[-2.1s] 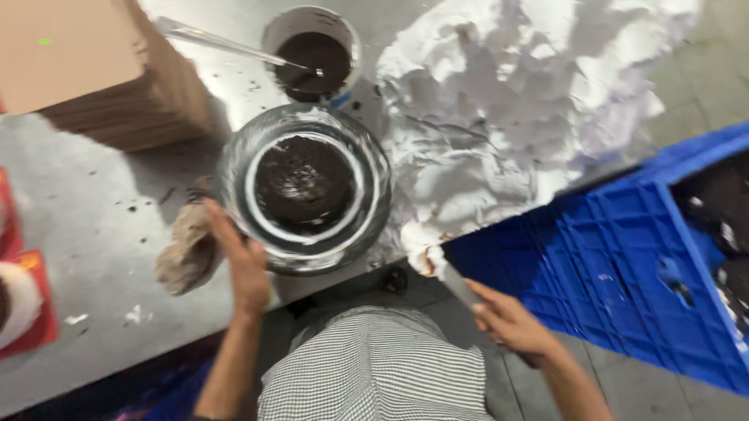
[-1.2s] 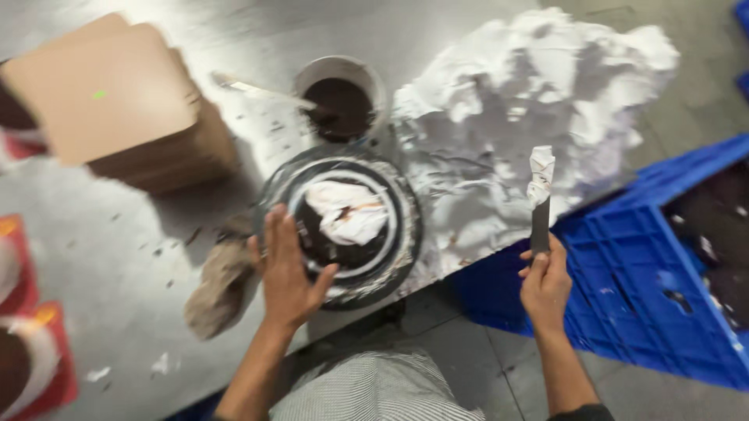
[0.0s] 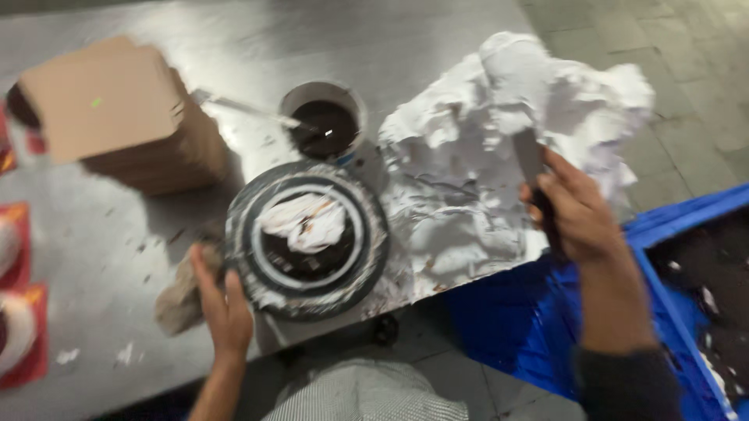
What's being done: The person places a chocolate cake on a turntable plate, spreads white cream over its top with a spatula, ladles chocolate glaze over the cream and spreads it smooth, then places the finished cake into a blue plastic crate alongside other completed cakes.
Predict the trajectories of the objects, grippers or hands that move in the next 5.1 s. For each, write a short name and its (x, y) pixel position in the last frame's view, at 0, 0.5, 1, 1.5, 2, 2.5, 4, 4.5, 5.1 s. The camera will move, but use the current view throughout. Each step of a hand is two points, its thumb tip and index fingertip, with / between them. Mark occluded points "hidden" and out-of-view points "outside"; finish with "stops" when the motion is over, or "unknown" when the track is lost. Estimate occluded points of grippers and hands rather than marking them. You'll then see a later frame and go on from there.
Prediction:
metal icing spatula with black handle: (535, 175) (383, 243) (542, 168) (540, 177) (382, 203) (371, 233) (378, 237) (355, 279) (300, 316)
left hand: (234, 272)/(205, 245) (245, 273)/(249, 258) (247, 291)/(261, 281) (222, 223)/(237, 235) (230, 270)/(250, 260) (273, 302)/(289, 297) (219, 208)/(240, 208) (345, 346)/(355, 326) (262, 390)/(254, 392)
right hand: (542, 181)/(537, 149) (430, 272)/(399, 246) (542, 170)/(539, 136) (551, 192)/(537, 160) (417, 254)/(386, 228) (411, 267)/(374, 235) (407, 281)/(383, 244) (382, 329)/(364, 283) (366, 342)/(348, 311)

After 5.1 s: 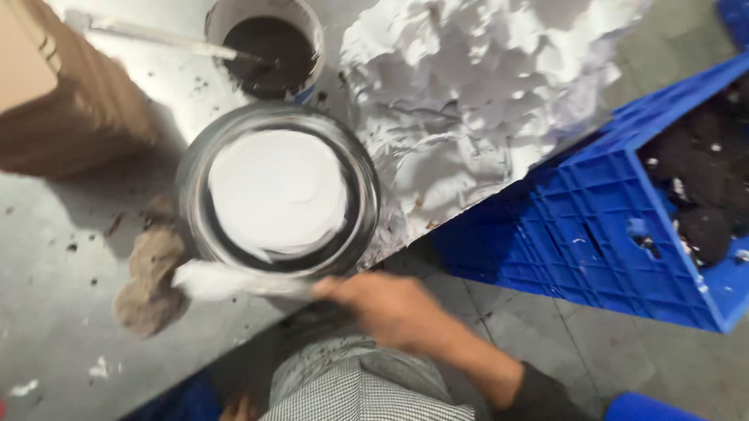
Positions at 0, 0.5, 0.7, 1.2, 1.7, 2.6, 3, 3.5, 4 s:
metal icing spatula with black handle: (295, 285) (511, 107) (521, 116) (520, 131) (330, 189) (261, 148) (300, 156) (310, 155) (349, 192)
round metal cake turntable: (279, 199) (275, 199) (275, 199) (273, 195) (284, 185) stops
left hand: (265, 356)/(257, 359) (269, 333)/(266, 340) (291, 323)/(285, 314) (299, 266)/(307, 256) (232, 256)/(227, 236) (273, 262)/(261, 243) (257, 262)/(247, 243) (254, 257)/(245, 236) (229, 250)/(230, 235)
right hand: (373, 296)/(348, 270) (513, 98)/(515, 62) (521, 107)/(509, 80) (533, 147)/(514, 120) (362, 188)/(304, 205) (288, 182)/(247, 189) (321, 189)/(273, 198) (327, 187)/(286, 191) (335, 208)/(288, 213)

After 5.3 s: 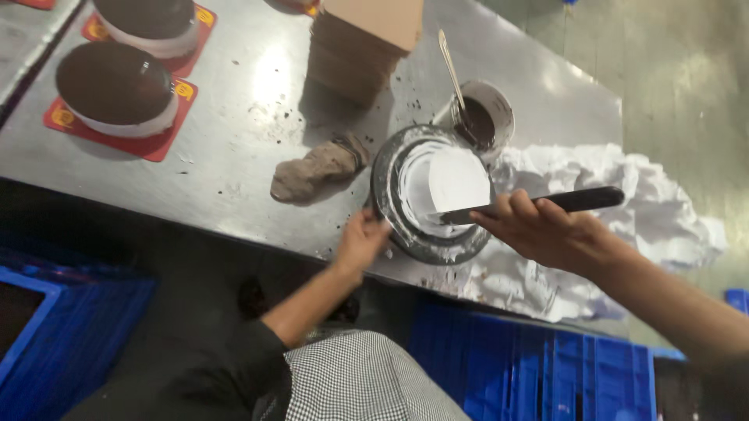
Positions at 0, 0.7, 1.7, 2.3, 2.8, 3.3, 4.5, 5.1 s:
metal icing spatula with black handle: (521, 207) (523, 204) (511, 172) (534, 184) (526, 189) (607, 234) (510, 361) (483, 261)
left hand: (394, 213)/(389, 202) (395, 216)/(389, 203) (394, 211)/(391, 206) (401, 227)/(382, 197) (400, 229)/(377, 196) (358, 162)/(355, 120) (340, 206)/(339, 188) (388, 156)/(384, 167)
right hand: (497, 213)/(469, 193) (490, 203)/(471, 188) (498, 201)/(475, 188) (513, 206)/(503, 195) (514, 209)/(496, 195) (623, 249)/(587, 233) (504, 376)/(499, 371) (487, 281)/(489, 259)

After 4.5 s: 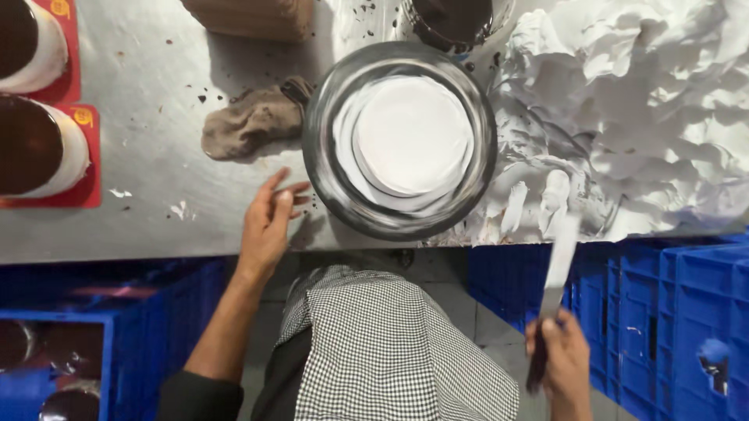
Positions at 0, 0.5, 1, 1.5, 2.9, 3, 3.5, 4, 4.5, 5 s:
metal icing spatula with black handle: (552, 298) (498, 196) (480, 300) (532, 280) (434, 230) (416, 233) (559, 259) (530, 276) (540, 294) (292, 246)
brown wiping cloth: (254, 120) (254, 120) (254, 120) (254, 120) (254, 120) (254, 120) (254, 120) (257, 112) (193, 251) (290, 250)
left hand: (291, 189)/(289, 163) (322, 109)/(330, 120) (334, 205)/(347, 210) (407, 260)/(415, 256) (369, 272)/(376, 262) (343, 248)/(344, 238) (293, 115)/(303, 70) (278, 114)/(274, 96) (142, 248)/(172, 216) (294, 226)/(294, 206)
right hand: (543, 318)/(540, 309) (505, 223)/(508, 190) (504, 316)/(498, 284) (522, 301)/(529, 261) (438, 286)/(443, 233) (428, 293)/(427, 244) (541, 255)/(572, 237) (522, 289)/(518, 286) (526, 324)/(518, 325) (351, 277)/(356, 259)

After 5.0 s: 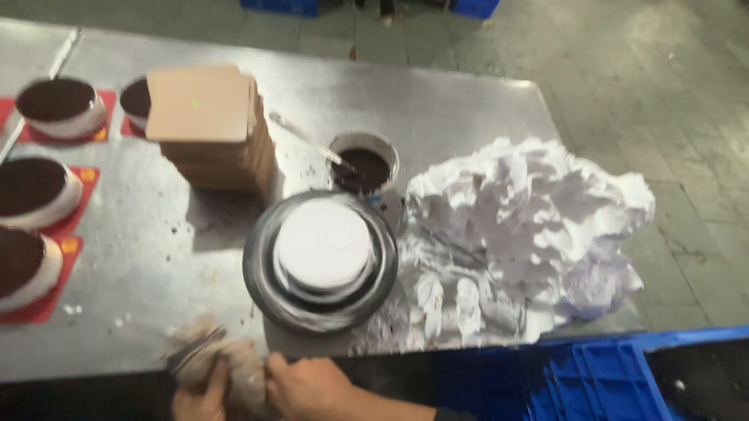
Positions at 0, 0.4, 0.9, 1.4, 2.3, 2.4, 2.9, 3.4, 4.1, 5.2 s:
metal icing spatula with black handle: (222, 355) (345, 339) (177, 247) (166, 297) (210, 287) (207, 292) (207, 291) (194, 273) (307, 268) (358, 303)
brown wiping cloth: (220, 363) (184, 284) (196, 285) stops
long metal ladle: (311, 144) (311, 144) (311, 144) (402, 148) (427, 208) (437, 211) (390, 258) (396, 269) (333, 156) (333, 156)
left hand: (227, 334)/(233, 319) (197, 274)/(182, 249) (224, 299)/(245, 280) (220, 320)/(237, 302) (260, 314)/(272, 298) (261, 317)/(272, 301) (262, 324)/(274, 306) (242, 306)/(248, 286) (265, 330)/(265, 305) (313, 354)/(321, 353)
right hand: (277, 389)/(286, 370) (358, 358)/(358, 348) (288, 198)/(270, 179) (405, 140)/(405, 139) (447, 227)/(443, 222) (460, 233)/(457, 228) (444, 301)/(429, 264) (423, 314)/(420, 292) (302, 299)/(292, 304) (372, 360)/(370, 309)

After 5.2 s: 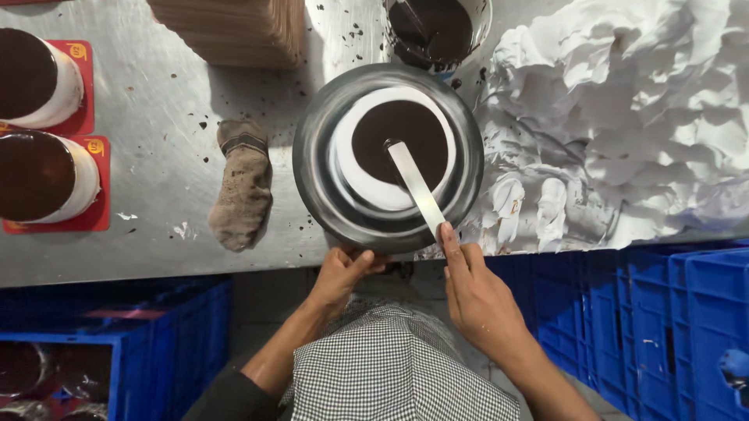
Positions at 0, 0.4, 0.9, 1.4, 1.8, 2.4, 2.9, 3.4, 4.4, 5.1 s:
metal icing spatula with black handle: (431, 213) (427, 216) (415, 217) (489, 75) (545, 222) (422, 204) (406, 226) (390, 252) (504, 271) (477, 199)
square red cake board with tan back: outside outside outside outside outside outside outside outside outside (72, 100)
left hand: (374, 255)/(381, 250) (365, 250)/(367, 239) (347, 239)/(348, 227) (304, 119)/(315, 132) (450, 291)/(474, 260) (411, 238)/(422, 198) (398, 257)/(405, 218) (367, 278)/(383, 243) (245, 28)/outside (44, 151)/(25, 123)
right hand: (447, 274)/(447, 222) (442, 275)/(443, 224) (432, 275)/(429, 223) (488, 118)/(490, 68) (531, 267)/(545, 205) (396, 242)/(431, 180) (382, 263)/(412, 200) (363, 292)/(393, 226) (491, 310)/(508, 283) (467, 217)/(457, 216)

